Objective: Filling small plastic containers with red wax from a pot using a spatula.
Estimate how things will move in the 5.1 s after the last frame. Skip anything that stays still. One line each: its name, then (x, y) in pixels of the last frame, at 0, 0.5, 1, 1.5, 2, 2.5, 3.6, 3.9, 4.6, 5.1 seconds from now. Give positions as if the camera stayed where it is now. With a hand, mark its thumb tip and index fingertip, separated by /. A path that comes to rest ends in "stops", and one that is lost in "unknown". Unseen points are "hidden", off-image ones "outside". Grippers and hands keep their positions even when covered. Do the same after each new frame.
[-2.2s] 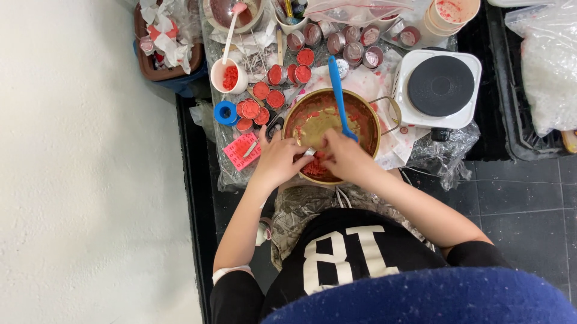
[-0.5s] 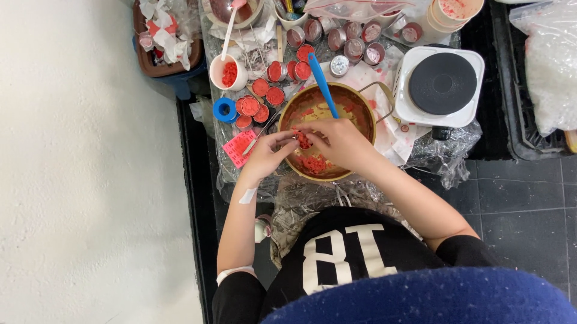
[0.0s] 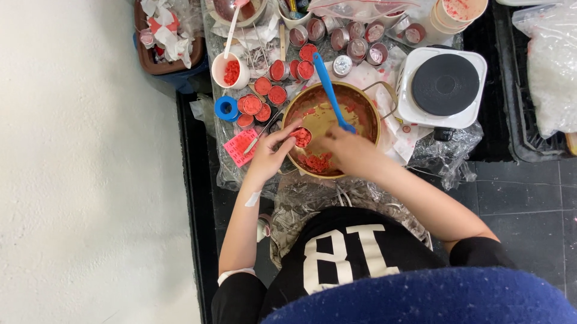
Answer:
right hand: (336, 163)/(316, 144) (321, 167)/(309, 165) (327, 146)/(319, 136) (317, 130)/(309, 121) (333, 129)/(322, 110) (330, 149)/(311, 149) (324, 167)/(314, 167) (327, 167)/(324, 167) (314, 140)/(299, 122) (311, 141)/(300, 124)

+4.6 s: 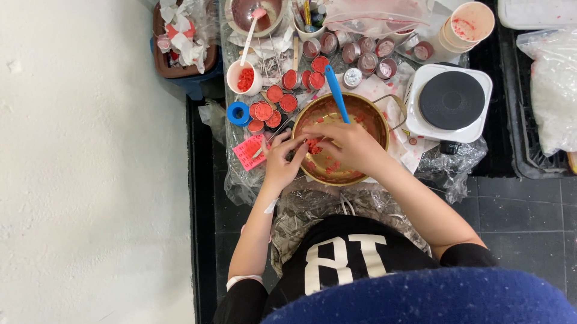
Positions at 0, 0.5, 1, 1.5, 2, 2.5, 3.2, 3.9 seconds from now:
small round container of red wax: (312, 146) (312, 145) (313, 146) (306, 138) (323, 143) (326, 139) (332, 151) (336, 148)
left hand: (307, 149)/(308, 137) (307, 149)/(307, 138) (307, 147)/(309, 136) (303, 140)/(302, 127) (314, 146)/(316, 132) (318, 143)/(319, 128) (329, 146)/(328, 135) (323, 145)/(330, 135)
right hand: (320, 146)/(307, 128) (317, 148)/(307, 130) (363, 130)/(359, 125) (344, 133)/(345, 122) (337, 137)/(333, 129) (346, 136)/(333, 122) (336, 146)/(332, 139) (332, 156)/(335, 140)

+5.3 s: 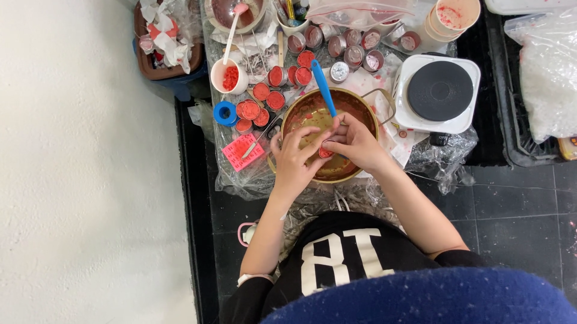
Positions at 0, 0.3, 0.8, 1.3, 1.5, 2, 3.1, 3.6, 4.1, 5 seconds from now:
small round container of red wax: (325, 151) (328, 152) (329, 149) (324, 146) (286, 132) (284, 131) (287, 128) (287, 127) (315, 140) (320, 142)
left hand: (329, 161)/(328, 135) (331, 162)/(330, 140) (331, 161)/(328, 135) (326, 158)/(324, 132) (298, 141)/(282, 122) (293, 137)/(278, 117) (296, 137)/(281, 115) (297, 136)/(280, 116) (320, 153)/(309, 126) (328, 154)/(317, 127)
right hand: (326, 145)/(334, 128) (324, 152)/(322, 131) (327, 143)/(320, 131) (329, 145)/(322, 125) (331, 136)/(320, 115) (323, 162)/(300, 163) (325, 159)/(310, 147) (325, 169)/(318, 169) (324, 139)/(318, 131) (330, 143)/(323, 124)

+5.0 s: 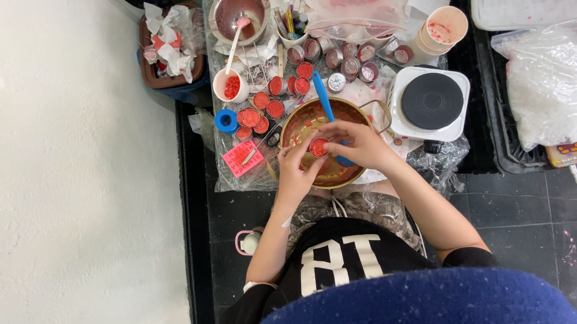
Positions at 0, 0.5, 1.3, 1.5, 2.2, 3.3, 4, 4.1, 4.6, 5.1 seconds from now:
small round container of red wax: (318, 148) (324, 152) (323, 154) (325, 153) (323, 152) (290, 155) (282, 139) (281, 139) (276, 143) (280, 126)
blue spatula: (328, 111) (328, 111) (328, 111) (328, 111) (328, 111) (306, 120) (289, 141) (288, 140) (290, 136) (286, 133)
left hand: (326, 159)/(315, 133) (326, 164)/(322, 136) (324, 166)/(323, 139) (323, 163)/(323, 138) (324, 163)/(321, 137) (305, 159)/(296, 141) (297, 144)/(292, 128) (295, 143)/(290, 127) (290, 151)/(290, 139) (289, 134)/(289, 127)
right hand: (327, 149)/(320, 131) (326, 156)/(318, 129) (328, 151)/(321, 124) (329, 150)/(323, 121) (329, 153)/(323, 117) (307, 138)/(302, 127) (319, 155)/(316, 149) (320, 153)/(317, 148) (319, 144)/(315, 144) (329, 138)/(328, 132)

